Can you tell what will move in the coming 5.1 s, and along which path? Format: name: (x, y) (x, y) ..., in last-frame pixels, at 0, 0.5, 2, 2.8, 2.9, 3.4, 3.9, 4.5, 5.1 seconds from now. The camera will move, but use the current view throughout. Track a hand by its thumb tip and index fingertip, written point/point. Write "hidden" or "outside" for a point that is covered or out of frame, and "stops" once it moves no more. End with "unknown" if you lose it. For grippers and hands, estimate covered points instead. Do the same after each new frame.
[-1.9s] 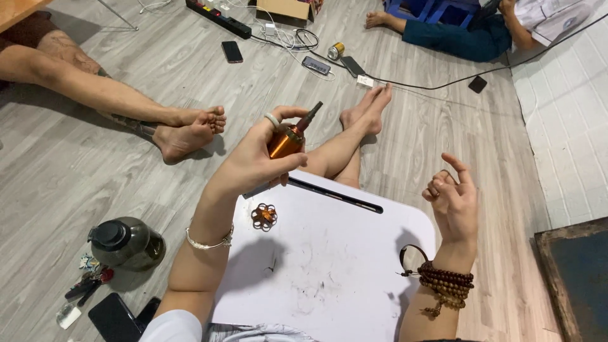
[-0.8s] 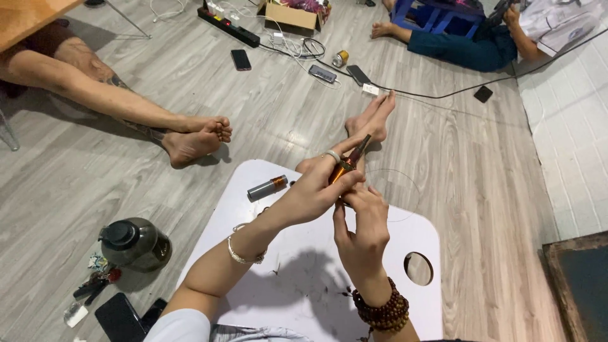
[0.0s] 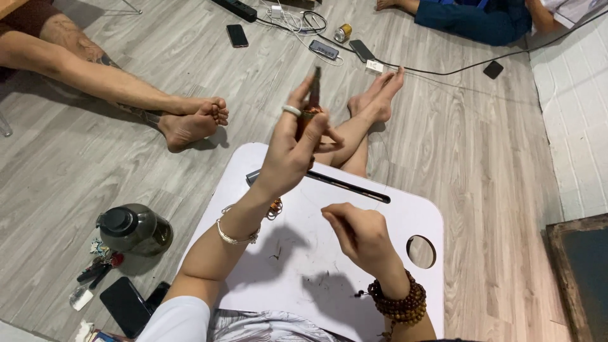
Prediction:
copper-wound motor rotor with steel shaft: (310, 116) (316, 140) (365, 181) (344, 172) (343, 171) (317, 152) (296, 138) (278, 123) (251, 120)
thin copper wire strand: hidden hidden hidden hidden hidden hidden (363, 155) (354, 150) (337, 141)
left hand: (322, 115)/(314, 73) (336, 149)/(343, 116) (380, 192)/(391, 162) (373, 186)/(382, 150) (370, 182)/(378, 151) (336, 159)/(339, 127) (316, 135)/(321, 107) (303, 121)/(297, 84) (285, 113)/(265, 75)
right hand: (326, 212)/(322, 214) (422, 228)/(416, 203) (370, 191)/(368, 193) (388, 182)/(386, 181) (389, 179)/(387, 178) (400, 168)/(398, 169) (411, 167)/(409, 166) (400, 164)/(400, 163) (397, 166)/(399, 165)

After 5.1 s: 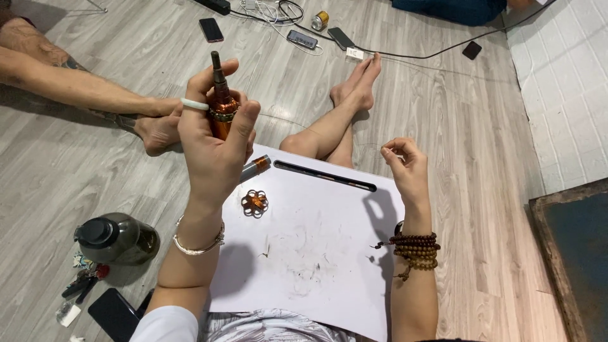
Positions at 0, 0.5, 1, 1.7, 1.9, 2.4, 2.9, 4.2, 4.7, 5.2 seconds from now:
copper-wound motor rotor with steel shaft: (222, 112) (283, 137) (306, 155) (329, 169) (330, 172) (305, 165) (259, 142) (310, 155) (298, 144) (258, 118)
thin copper wire strand: (318, 129) hidden hidden hidden hidden (367, 152) (347, 145) hidden (338, 153) (324, 135)
left hand: (258, 103)/(233, 62) (311, 140)/(309, 101) (327, 164)/(333, 130) (328, 194)/(356, 135) (332, 192)/(354, 145) (313, 180)/(330, 142) (282, 151)/(289, 110) (323, 166)/(331, 138) (312, 150)/(323, 119) (283, 123)/(285, 87)
right hand: (382, 152)/(383, 151) (351, 179)/(358, 141) (349, 175)/(346, 173) (337, 177)/(338, 171) (340, 176)/(341, 177) (399, 150)/(400, 152) (409, 147)/(407, 146) (347, 179)/(341, 161) (367, 157)/(362, 154) (365, 156)/(364, 154)

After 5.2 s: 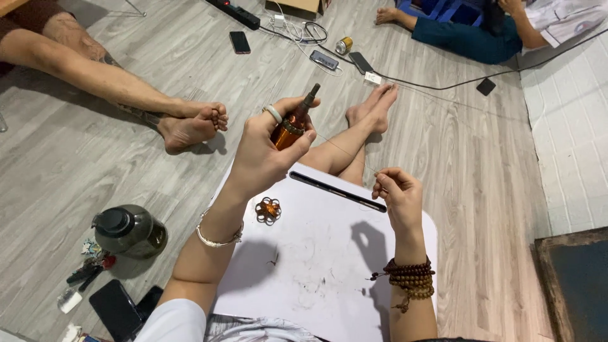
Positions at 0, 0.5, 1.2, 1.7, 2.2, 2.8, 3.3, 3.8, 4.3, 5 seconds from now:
copper-wound motor rotor with steel shaft: (289, 131) (278, 127) (351, 172) (352, 179) (324, 161) (292, 116) (222, 84) (261, 98) (192, 75) (299, 125)
thin copper wire strand: (344, 152) (344, 154) hidden hidden hidden hidden hidden hidden (240, 77) (312, 148)
left hand: (311, 137)/(317, 105) (302, 129)/(301, 95) (355, 186)/(372, 154) (356, 191)/(372, 168) (344, 167)/(364, 129) (307, 119)/(310, 91) (242, 78)/(229, 51) (280, 99)/(275, 72) (213, 67)/(199, 44) (319, 130)/(324, 103)
right hand: (379, 175)/(378, 173) (387, 179)/(387, 177) (387, 179)/(364, 181) (374, 189)/(369, 185) (363, 181)/(361, 178) (395, 173)/(392, 179) (447, 174)/(446, 175) (418, 197)/(416, 196) (425, 203)/(424, 194) (412, 185)/(410, 189)

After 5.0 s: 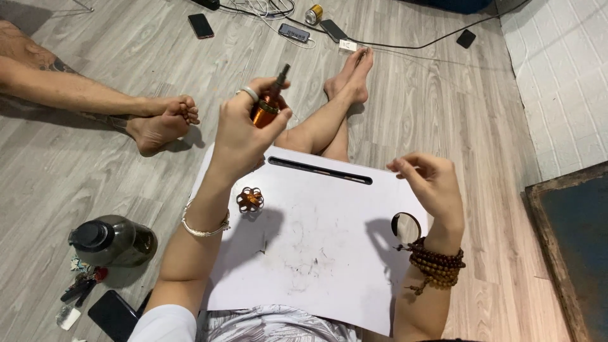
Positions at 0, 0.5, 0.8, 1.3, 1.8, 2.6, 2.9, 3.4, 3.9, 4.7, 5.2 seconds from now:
copper-wound motor rotor with steel shaft: (265, 111) (327, 163) (315, 154) (302, 149) (310, 157) (267, 122) (250, 112) (207, 93) (191, 91) (302, 182) (282, 195)
thin copper wire strand: (283, 134) (348, 184) (344, 188) (328, 193) (333, 183) (323, 138) (312, 141) (299, 116) (304, 115) (380, 202) (379, 178)
left hand: (288, 114)/(288, 84) (334, 172)/(348, 146) (323, 164)/(337, 138) (318, 155)/(327, 127) (317, 164)/(333, 140) (284, 129)/(293, 101) (270, 114)/(275, 86) (234, 86)/(223, 58) (222, 80)/(205, 50) (304, 193)/(310, 177) (374, 185)/(383, 166)
right hand: (394, 160)/(392, 164) (355, 164)/(352, 151) (352, 175)/(350, 168) (369, 171)/(338, 172) (341, 176)/(337, 172) (359, 170)/(351, 163) (361, 173)/(351, 171) (378, 161)/(376, 159) (398, 154)/(396, 154) (481, 162)/(479, 163) (380, 180)/(378, 179)

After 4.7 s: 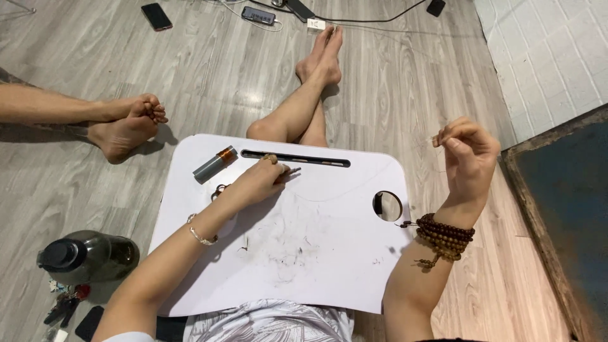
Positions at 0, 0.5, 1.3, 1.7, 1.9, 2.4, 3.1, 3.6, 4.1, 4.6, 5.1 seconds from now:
copper-wound motor rotor with steel shaft: (277, 177) (240, 199) stops
thin copper wire strand: (356, 188) (347, 166) (344, 170) (344, 179) (343, 178) (342, 175) (339, 171) (346, 168) (350, 165) (352, 155) (354, 133)
left hand: (281, 188)/(286, 171) (342, 173)/(350, 153) (332, 164)/(335, 164) (335, 175)/(339, 175) (331, 171)/(335, 169) (338, 174)/(339, 172) (329, 172)/(335, 170) (331, 176)/(335, 173) (326, 166)/(331, 165) (302, 149)/(305, 149) (271, 128)/(275, 127)
right hand: (448, 138)/(447, 139) (348, 167)/(346, 167) (351, 170)/(351, 171) (343, 181)/(341, 189) (351, 160)/(345, 141) (346, 180)/(344, 165) (342, 169)/(339, 169) (345, 170)/(343, 176) (357, 162)/(357, 166) (391, 160)/(391, 163) (421, 137)/(423, 137)

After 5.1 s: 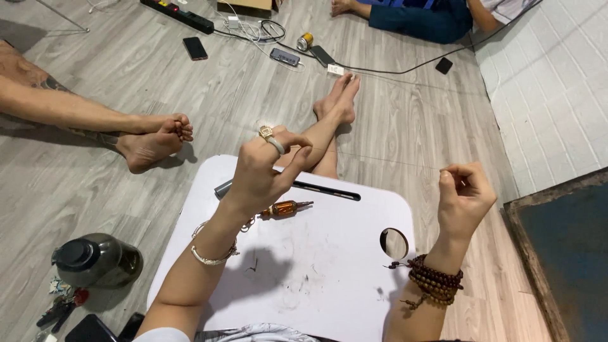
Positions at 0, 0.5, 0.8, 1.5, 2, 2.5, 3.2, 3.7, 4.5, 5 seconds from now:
thin copper wire strand: (375, 159) (368, 146) (378, 150) (386, 157) (370, 170) (349, 186) (354, 196) (350, 193) (348, 194) (350, 201)
left hand: (303, 146)/(307, 145) (277, 128)/(277, 126) (278, 127)/(278, 126) (274, 126)/(273, 125) (321, 160)/(324, 157) (323, 167)/(327, 164) (345, 196)/(349, 188) (342, 194)/(344, 190) (338, 196)/(338, 194) (347, 204)/(342, 198)
right hand: (435, 169)/(437, 168) (460, 173)/(461, 170) (483, 179)/(484, 178) (526, 192)/(526, 194) (367, 183)/(372, 155) (368, 187)/(360, 181) (367, 185)/(357, 183) (356, 192)/(353, 189) (353, 202)/(355, 196) (353, 206)/(356, 201)

